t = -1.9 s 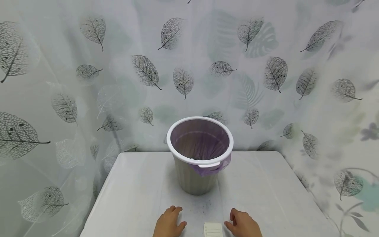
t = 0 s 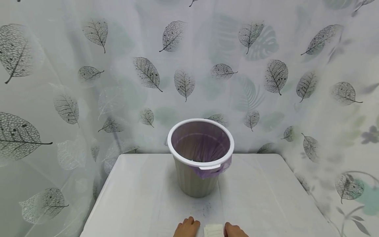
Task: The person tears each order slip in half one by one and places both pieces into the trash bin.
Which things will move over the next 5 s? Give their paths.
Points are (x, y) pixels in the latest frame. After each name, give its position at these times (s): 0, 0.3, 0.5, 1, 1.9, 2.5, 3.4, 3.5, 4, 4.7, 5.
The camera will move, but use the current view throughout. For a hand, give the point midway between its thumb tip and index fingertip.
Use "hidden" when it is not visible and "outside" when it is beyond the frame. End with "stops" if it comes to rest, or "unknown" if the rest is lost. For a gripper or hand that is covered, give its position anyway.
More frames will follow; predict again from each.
white paper order slip: (214, 231) (214, 231) (214, 232) (213, 232) (212, 229) (214, 225) (215, 221) (213, 219) (206, 205) (208, 212) (208, 215)

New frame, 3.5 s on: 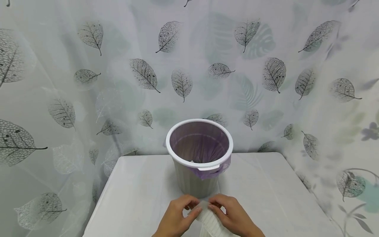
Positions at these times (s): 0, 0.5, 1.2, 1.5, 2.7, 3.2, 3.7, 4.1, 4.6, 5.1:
white paper order slip: (212, 221) (205, 206) (207, 213) (207, 216) (210, 220) (209, 222) (208, 218) stops
left hand: (203, 206) (193, 197) (198, 196) (202, 204) (205, 205) (204, 204) (203, 204) stops
right hand: (210, 207) (210, 197) (208, 202) (206, 205) (207, 207) (207, 206) (207, 205) (208, 204) stops

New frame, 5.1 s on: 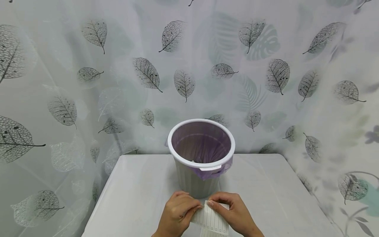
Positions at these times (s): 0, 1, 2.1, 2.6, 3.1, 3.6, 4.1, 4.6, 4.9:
white paper order slip: (211, 217) (211, 216) (215, 212) (216, 211) (216, 209) (218, 208) (220, 199) (217, 184) (215, 174)
torn half of white order slip: hidden hidden (195, 208) (194, 206) (193, 205) (190, 205) (186, 196) (186, 183) (188, 174)
left hand: (203, 207) (202, 205) (199, 204) (197, 201) (195, 200) (192, 199) (187, 189) (186, 176) (187, 165)
right hand: (210, 203) (211, 202) (213, 198) (214, 197) (215, 195) (217, 194) (219, 186) (218, 170) (217, 161)

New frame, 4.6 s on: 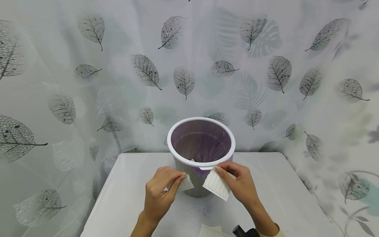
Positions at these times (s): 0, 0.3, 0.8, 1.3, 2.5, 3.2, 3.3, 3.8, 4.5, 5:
white paper order slip: (217, 184) (216, 174) (217, 155) (213, 147) (210, 150) (211, 149) (208, 153) hidden hidden hidden
torn half of white order slip: (186, 183) (187, 174) (189, 154) (192, 144) (190, 152) hidden hidden hidden hidden hidden
left hand: (186, 176) (187, 165) (188, 148) (192, 138) (192, 144) (190, 146) (189, 146) (188, 151) (192, 178) (191, 187)
right hand: (218, 170) (218, 161) (219, 143) (216, 136) (209, 142) (212, 141) (213, 140) (217, 146) (231, 169) (232, 178)

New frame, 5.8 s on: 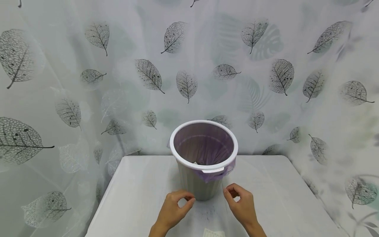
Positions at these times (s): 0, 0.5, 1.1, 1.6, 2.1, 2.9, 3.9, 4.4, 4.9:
white paper order slip: (214, 233) (214, 233) (214, 233) (214, 233) (214, 233) (211, 230) (213, 226) (213, 221) (208, 213)
left hand: (196, 200) (197, 207) (199, 219) (197, 226) (195, 223) (194, 223) (201, 214) (207, 209) (200, 201)
right hand: (226, 192) (221, 203) (219, 216) (220, 225) (219, 227) (221, 230) (222, 221) (215, 210) (214, 204)

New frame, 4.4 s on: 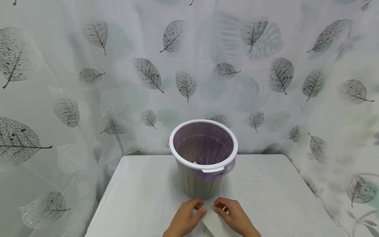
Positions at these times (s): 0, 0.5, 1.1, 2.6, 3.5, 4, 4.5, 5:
white paper order slip: (213, 221) (208, 213) (205, 206) (207, 208) (210, 214) (212, 217) (212, 217) (212, 211)
left hand: (206, 208) (200, 201) (195, 196) (202, 196) (208, 206) (210, 206) (210, 204) (206, 203)
right hand: (215, 209) (214, 204) (215, 202) (212, 201) (208, 206) (208, 206) (210, 204) (213, 201)

